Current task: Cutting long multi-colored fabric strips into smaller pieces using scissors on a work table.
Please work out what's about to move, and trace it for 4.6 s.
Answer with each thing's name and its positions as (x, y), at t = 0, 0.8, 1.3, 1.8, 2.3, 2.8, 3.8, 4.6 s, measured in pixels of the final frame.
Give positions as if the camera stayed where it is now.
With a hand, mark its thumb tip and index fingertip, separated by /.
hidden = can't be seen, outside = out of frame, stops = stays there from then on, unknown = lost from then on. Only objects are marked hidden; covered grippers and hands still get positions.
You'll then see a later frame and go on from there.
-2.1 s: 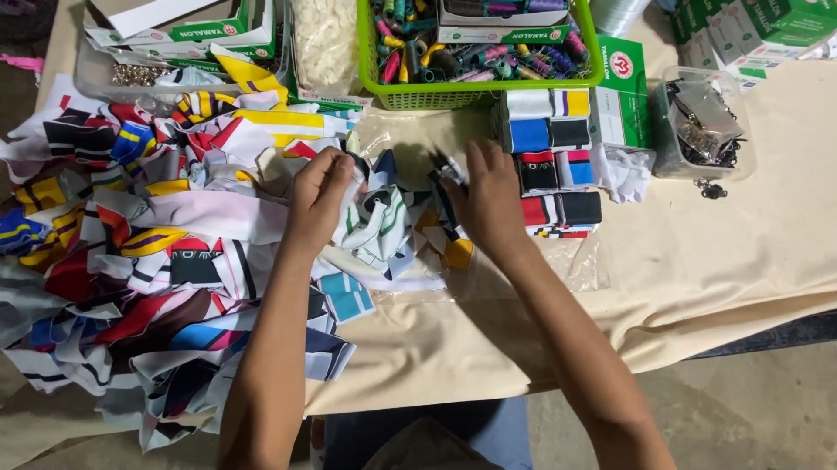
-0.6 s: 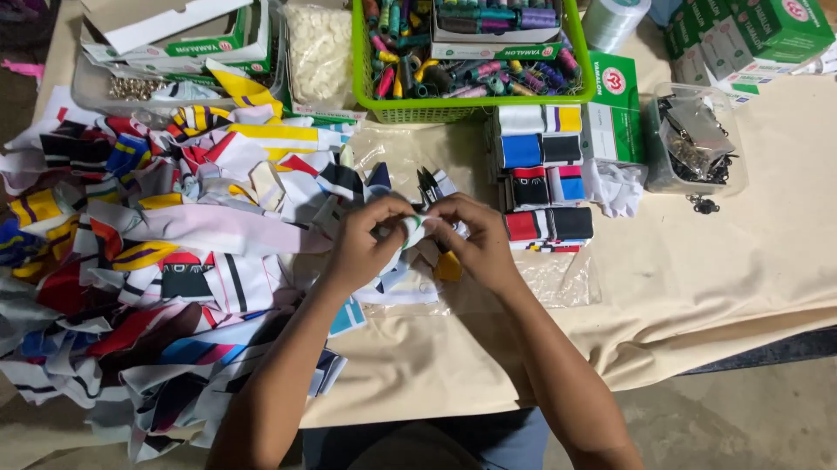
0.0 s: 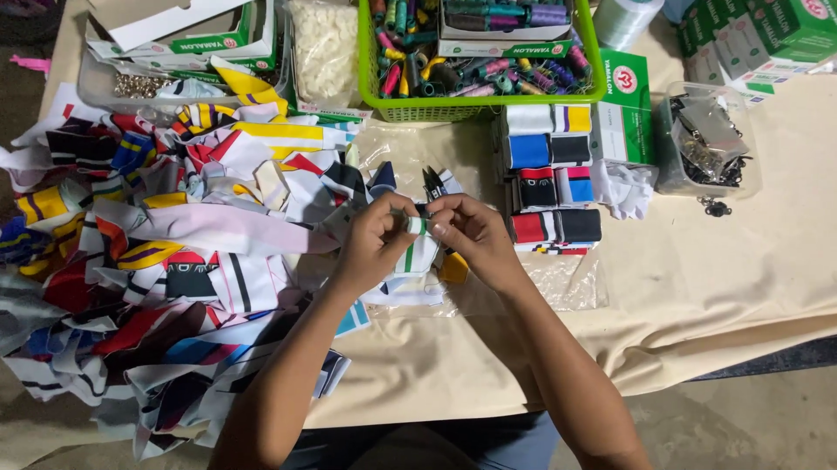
white fabric strip with green stripes: (416, 245) (419, 246) (423, 246) (422, 246) (422, 241) (443, 234) (458, 177) (438, 187)
left hand: (416, 226)/(418, 221) (426, 221)/(421, 225) (424, 219)/(425, 232) (424, 215)/(425, 230) (418, 213)/(421, 229) (452, 257)/(449, 233) (459, 179)/(453, 107) (430, 154)/(439, 152)
right hand: (431, 225)/(428, 211) (439, 216)/(433, 227) (439, 216)/(429, 229) (437, 216)/(428, 235) (434, 220)/(429, 232) (464, 199)/(457, 219) (487, 125)/(477, 143) (447, 152)/(442, 147)

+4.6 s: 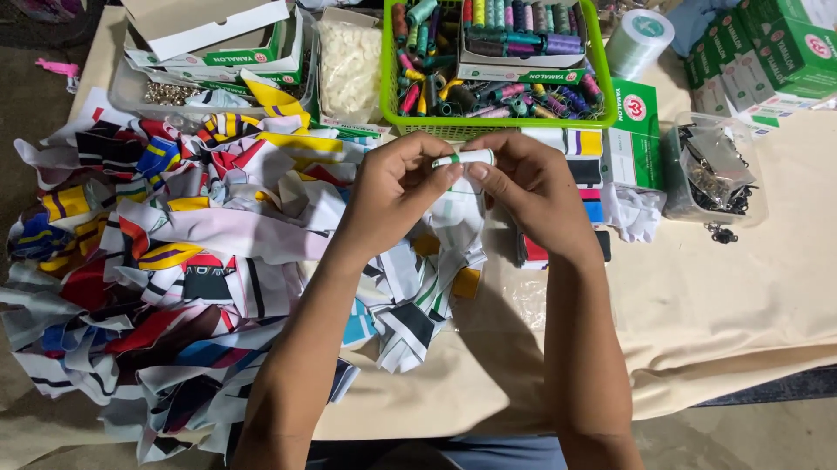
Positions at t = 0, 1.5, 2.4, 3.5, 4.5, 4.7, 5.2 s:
left hand: (454, 163)/(462, 162) (451, 166)/(461, 170) (450, 167)/(450, 171) (433, 168)/(464, 175) (453, 168)/(459, 167) (462, 175)/(467, 169) (432, 160)/(455, 161)
right hand: (470, 163)/(464, 158) (474, 172)/(469, 168) (459, 168)/(461, 169) (498, 173)/(472, 172) (471, 165)/(467, 163) (475, 159)/(471, 154) (497, 167)/(484, 161)

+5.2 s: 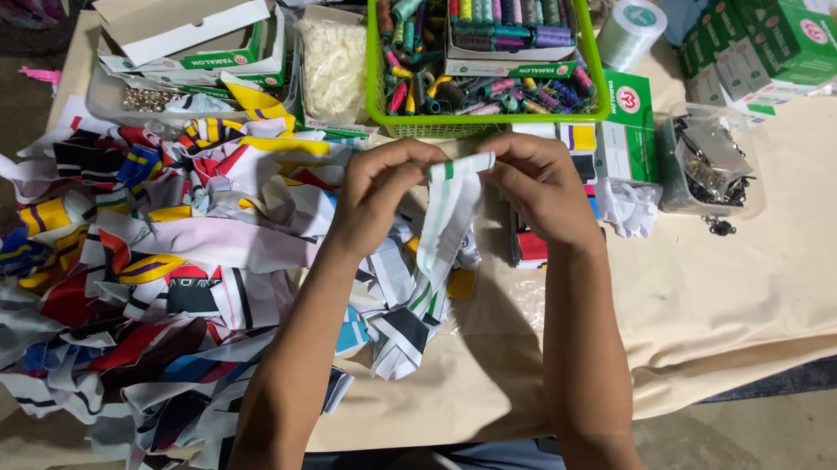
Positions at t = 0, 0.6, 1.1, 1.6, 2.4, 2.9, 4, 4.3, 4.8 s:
left hand: (421, 161)/(444, 162) (452, 171)/(452, 142) (444, 168)/(444, 165) (442, 157)/(441, 159) (439, 153)/(439, 171) (442, 163)/(442, 165) (449, 164)/(450, 143) (430, 153)/(445, 156) (453, 174)/(454, 153)
right hand: (489, 166)/(474, 161) (466, 171)/(459, 165) (458, 176)/(452, 172) (458, 174)/(451, 174) (455, 175)/(453, 178) (458, 165)/(455, 160) (455, 157)/(452, 142) (441, 154)/(443, 141) (464, 140)/(464, 132)

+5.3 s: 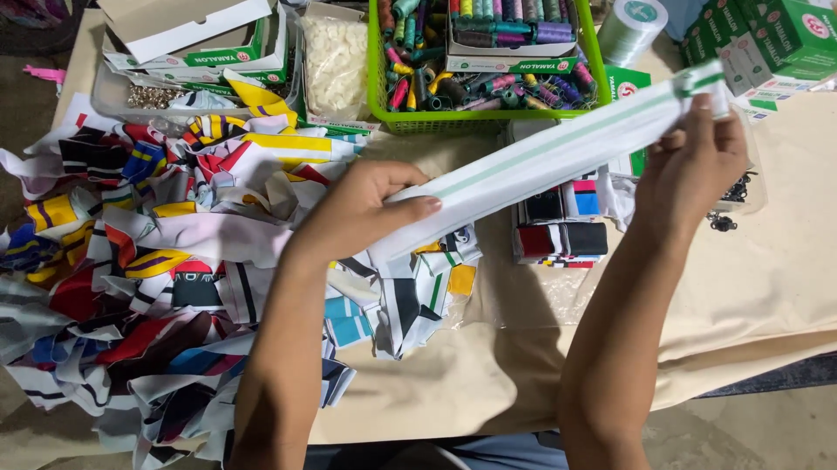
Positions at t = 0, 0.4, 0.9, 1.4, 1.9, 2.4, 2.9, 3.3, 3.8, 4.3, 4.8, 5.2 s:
white fabric strip with green stripes: (549, 157) (505, 158) (447, 195) (446, 183) (451, 188) (447, 194) (446, 189) (446, 187) (451, 180) (451, 194) (447, 191) (403, 160)
left hand: (440, 206)/(445, 201) (443, 199)/(430, 159) (441, 170)/(447, 165) (440, 168)/(444, 160) (418, 149)/(446, 153) (443, 165)/(451, 150) (440, 165)/(442, 155) (440, 163)/(445, 153) (432, 161)/(448, 149) (449, 174)/(451, 153) (450, 172)/(454, 148) (391, 134)/(386, 124)
right hand: (703, 98)/(699, 115) (525, 119)/(531, 113) (454, 163)/(452, 156) (446, 161)/(441, 155) (483, 155)/(456, 151) (460, 165)/(455, 156) (459, 164)/(454, 162) (451, 167)/(447, 159) (467, 160)/(456, 152) (489, 161)/(463, 154) (466, 160)/(459, 153) (406, 212)/(394, 210)

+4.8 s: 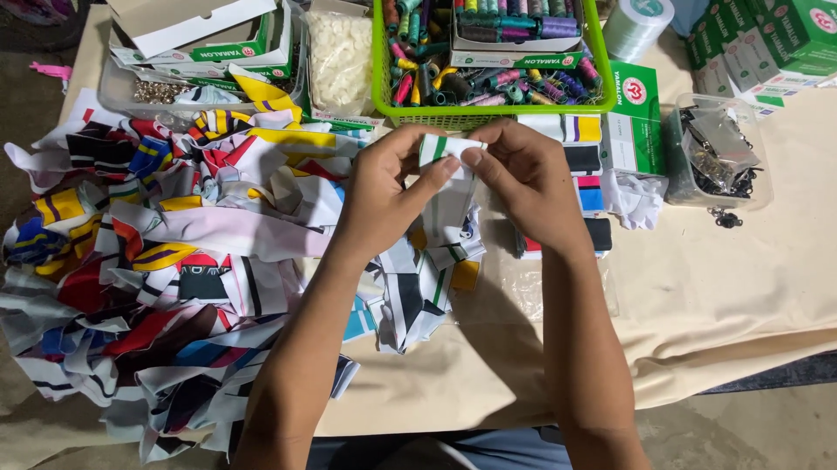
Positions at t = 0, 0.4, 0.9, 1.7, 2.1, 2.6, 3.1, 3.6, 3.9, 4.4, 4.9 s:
white fabric strip with green stripes: (447, 183) (404, 152) (403, 145) (453, 175) (450, 173) (450, 173) (458, 171) (448, 157) (446, 165) (450, 173) (453, 170)
left hand: (451, 163)/(455, 139) (392, 125)/(387, 116) (398, 124)/(385, 111) (455, 149)/(461, 140) (437, 155)/(447, 138) (446, 160)/(449, 145) (455, 165)/(455, 147) (451, 160)/(455, 137) (434, 153)/(440, 136) (444, 156)/(448, 142) (451, 158)/(451, 129)
right hand: (467, 152)/(460, 145) (407, 204)/(395, 203) (427, 202)/(416, 177) (457, 154)/(455, 144) (470, 153)/(465, 142) (487, 149)/(465, 137) (476, 146)/(473, 142) (458, 151)/(456, 147) (463, 151)/(459, 137) (492, 149)/(461, 139) (459, 160)/(452, 136)

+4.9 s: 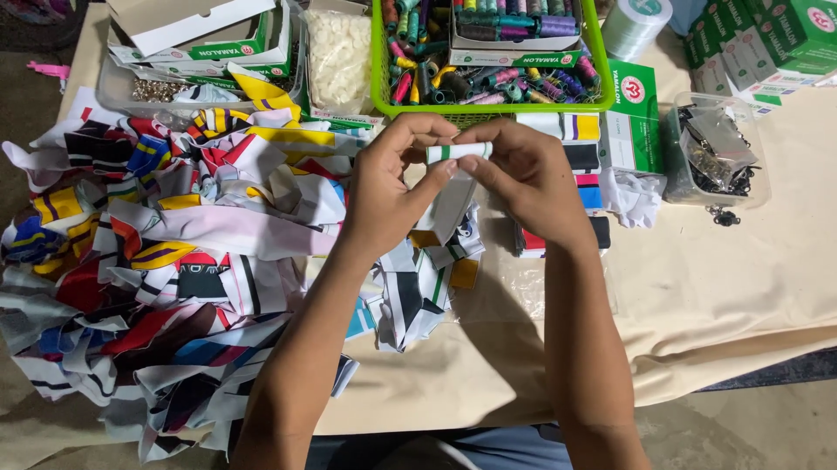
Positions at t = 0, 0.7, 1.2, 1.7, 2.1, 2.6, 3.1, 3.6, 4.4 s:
white fabric strip with green stripes: (455, 170) (500, 151) (452, 165) (443, 151) (453, 171) (447, 166) (448, 160) (451, 156) (454, 177)
left hand: (454, 158)/(453, 129) (453, 232)/(432, 230) (455, 172)/(453, 146) (447, 152)/(451, 133) (436, 154)/(447, 138) (451, 159)/(447, 123) (446, 153)/(447, 138) (447, 153)/(450, 130) (424, 153)/(443, 142)
right hand: (461, 160)/(454, 135) (548, 94)/(553, 88) (462, 148)/(459, 135) (447, 157)/(444, 143) (471, 150)/(461, 138) (464, 148)/(455, 133) (463, 153)/(456, 93) (467, 144)/(459, 134) (478, 153)/(459, 140)

